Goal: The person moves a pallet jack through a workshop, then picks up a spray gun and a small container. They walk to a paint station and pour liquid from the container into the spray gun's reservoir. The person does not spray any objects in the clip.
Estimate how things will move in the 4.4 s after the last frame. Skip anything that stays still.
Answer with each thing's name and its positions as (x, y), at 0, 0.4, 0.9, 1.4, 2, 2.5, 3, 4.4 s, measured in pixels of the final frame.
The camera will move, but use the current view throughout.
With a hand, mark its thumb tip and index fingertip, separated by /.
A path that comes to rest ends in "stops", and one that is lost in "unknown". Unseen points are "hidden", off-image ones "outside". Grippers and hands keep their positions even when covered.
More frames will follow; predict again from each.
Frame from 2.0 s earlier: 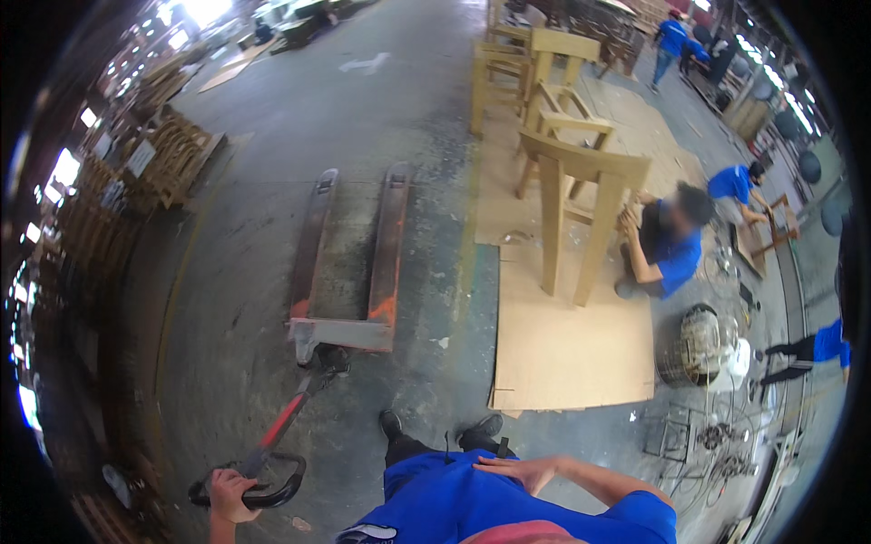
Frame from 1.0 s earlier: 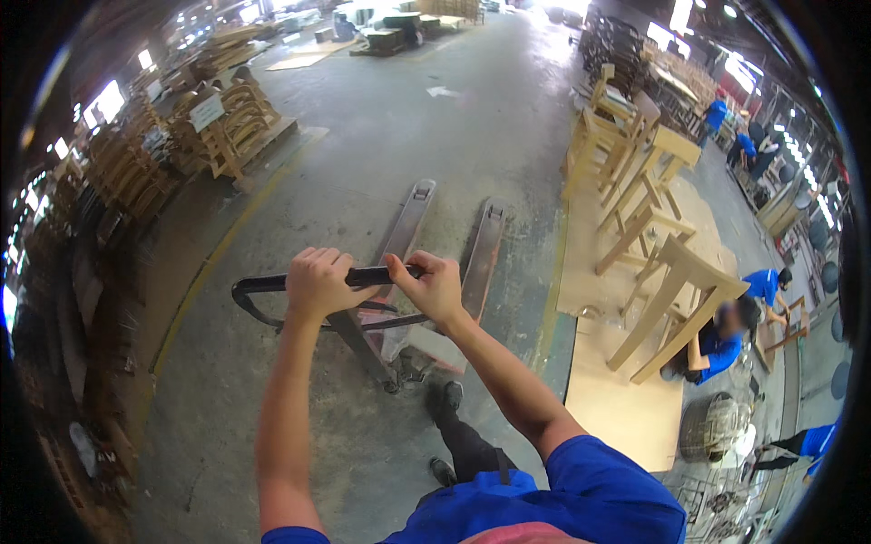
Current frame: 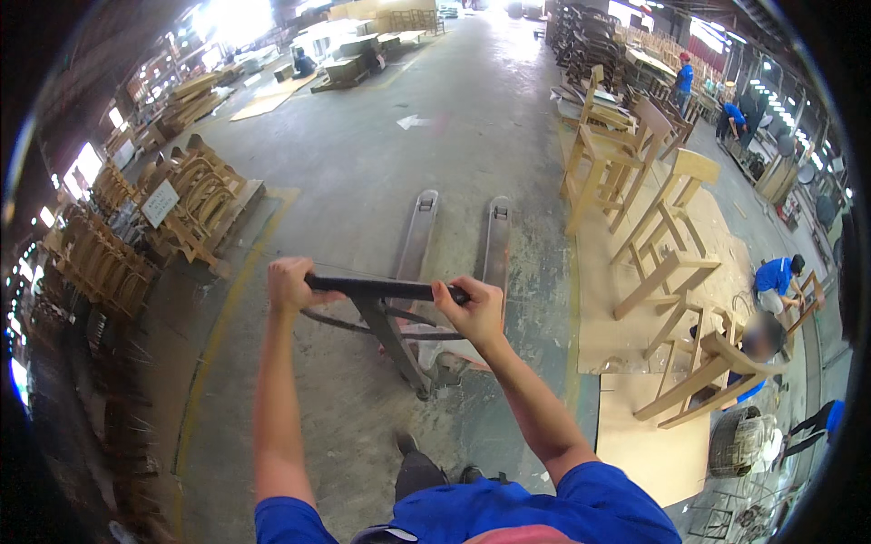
orange and grey pallet jack: (442, 343) (408, 217) (433, 148) (460, 100) (458, 68) (464, 51) (463, 43) (470, 26)
left hand: (349, 295)/(303, 281) (396, 188)/(358, 182) (448, 112)/(422, 109) (466, 72)/(447, 72) (467, 46)/(453, 48) (469, 36)/(458, 37) (473, 28)/(463, 30) (474, 16)/(467, 17)
right hand: (435, 287)/(448, 292) (475, 178)/(481, 189) (511, 109)/(513, 123) (512, 74)/(513, 83) (502, 47)/(502, 55) (499, 36)/(500, 42) (498, 28)/(498, 33) (491, 17)/(492, 20)

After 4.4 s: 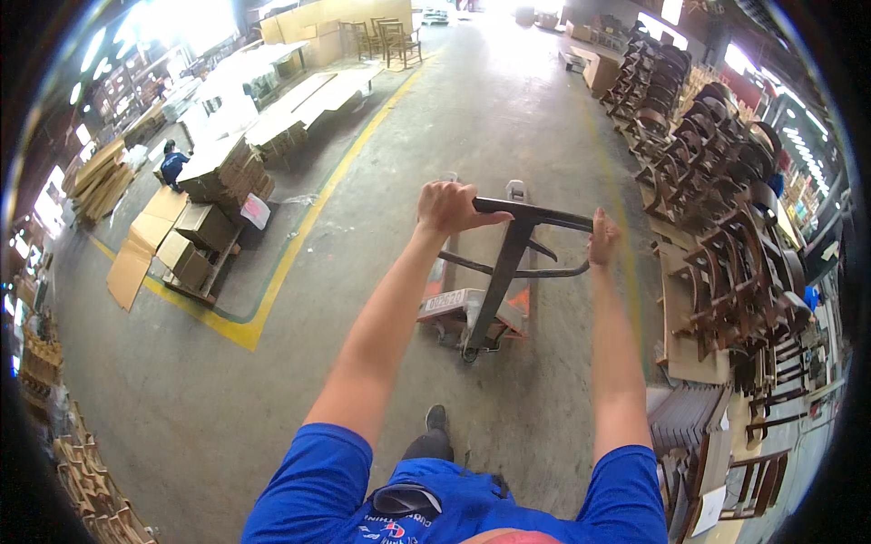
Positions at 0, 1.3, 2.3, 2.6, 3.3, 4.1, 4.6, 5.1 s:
orange and grey pallet jack: (474, 305) (507, 76) (497, 41) (492, 33) (487, 23) (476, 15) (468, 12) (464, 8)
left hand: (507, 224)/(461, 211) (505, 52)/(489, 50) (486, 27)/(476, 25) (487, 22)/(477, 21) (479, 15)/(471, 14) (468, 8)/(461, 8) (459, 7)/(454, 5) (457, 3)/(452, 2)
right hand: (599, 211)/(597, 234) (541, 54)/(541, 62) (509, 26)/(511, 32) (508, 21)/(508, 26) (496, 13)/(497, 17) (481, 7)/(482, 10) (473, 4)/(473, 7) (469, 2)/(469, 4)

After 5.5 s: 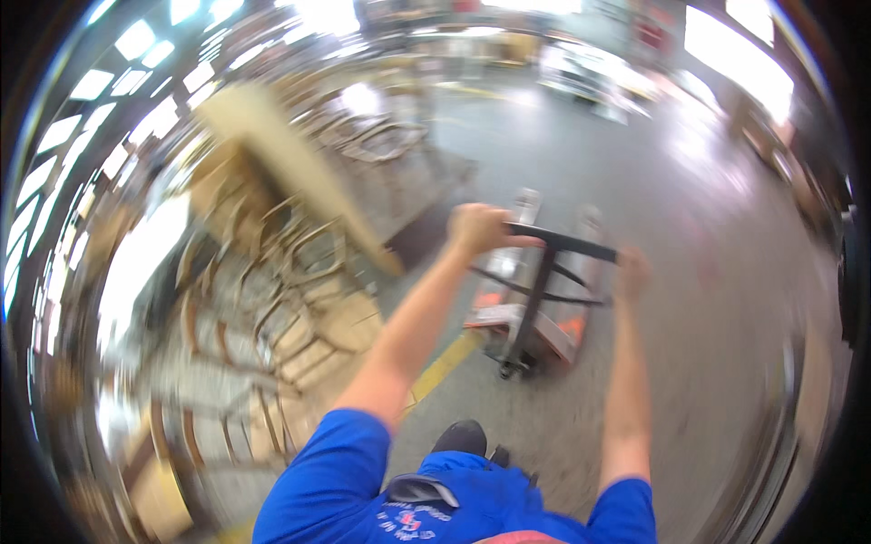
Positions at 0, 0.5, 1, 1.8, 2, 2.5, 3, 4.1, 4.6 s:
orange and grey pallet jack: (525, 320) (567, 213) (582, 162) (598, 96) (601, 91) (613, 78) (610, 67) (617, 65) (611, 60)
left hand: (533, 247)/(498, 234) (570, 145)/(553, 137) (589, 115)/(578, 108) (578, 87)/(568, 81) (549, 82)/(545, 74) (571, 78)/(570, 71) (590, 66)/(587, 63) (592, 60)/(590, 59) (593, 52)/(593, 51)
right hand: (623, 251)/(623, 257) (524, 165)/(523, 157) (572, 137)/(569, 132) (615, 89)/(614, 95) (584, 82)/(588, 86) (604, 80)/(608, 83) (620, 72)/(622, 76) (624, 70)/(627, 71) (627, 66)/(629, 65)

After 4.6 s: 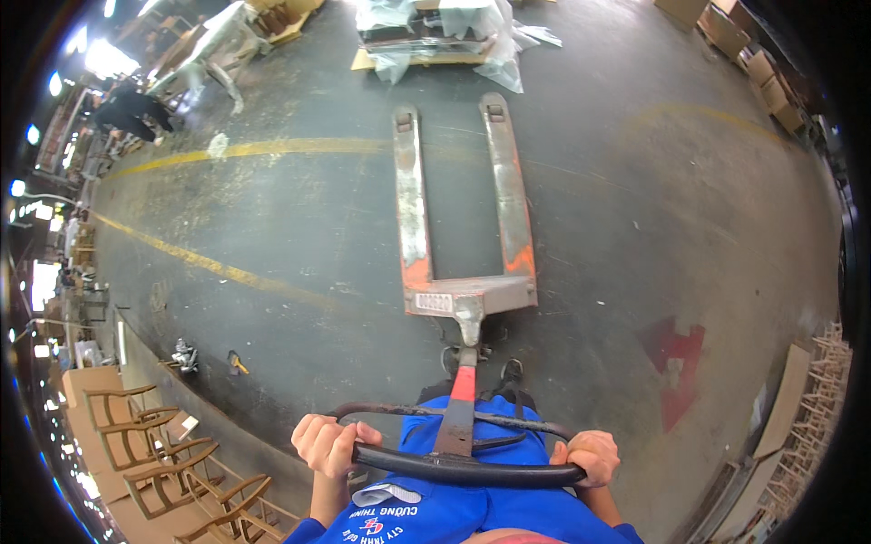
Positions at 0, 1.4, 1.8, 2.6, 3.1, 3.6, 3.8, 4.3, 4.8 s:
orange and grey pallet jack: (470, 295) (447, 334) (437, 265) (445, 191) (391, 132) (376, 75) (383, 55) (417, 61) (478, 105)
left hand: (353, 421)/(349, 432) (372, 294)/(366, 300) (409, 376)/(405, 380) (411, 383)/(399, 386) (364, 250)/(344, 250) (363, 110)/(344, 111) (366, 82)/(344, 90) (403, 51)/(388, 48) (432, 98)/(406, 73)
right hand: (559, 443)/(571, 456) (559, 258)/(575, 268) (524, 360)/(536, 364) (512, 383)/(523, 377) (507, 241)/(526, 232) (498, 102)/(503, 85) (494, 81)/(503, 68) (487, 20)/(500, 9) (491, 35)/(506, 8)

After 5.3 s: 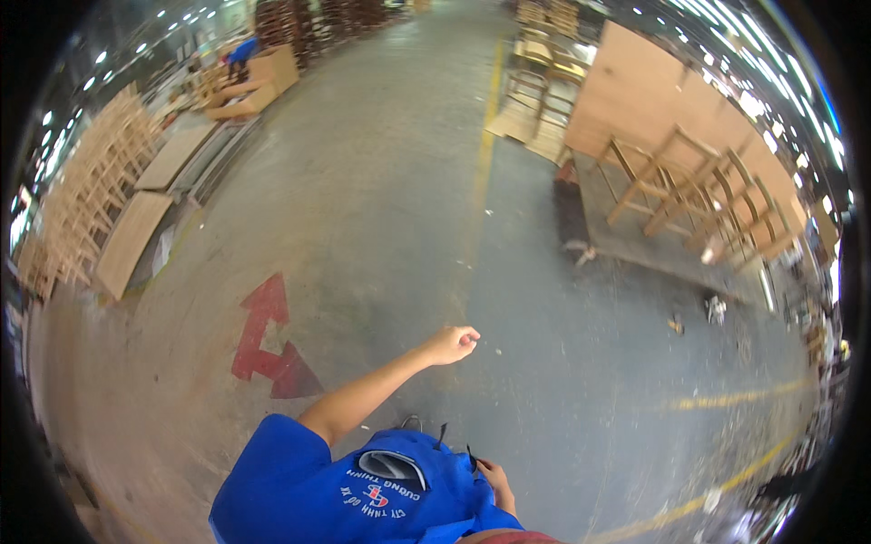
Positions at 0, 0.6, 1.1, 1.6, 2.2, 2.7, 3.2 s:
grey face mask: hidden hidden hidden (412, 27) (418, 13) (440, 17) (429, 7)
left hand: (474, 347)/(477, 339) (319, 316)/(316, 321) (372, 208)/(370, 214) (381, 86)/(379, 90) (410, 86)/(409, 90) (422, 16)/(426, 19) (423, 13)/(422, 13)
right hand: (475, 463)/(477, 459) (458, 283)/(456, 288) (394, 94)/(388, 93) (416, 28)/(414, 28) (423, 13)/(422, 13) (442, 17)/(443, 18) (433, 2)/(432, 2)

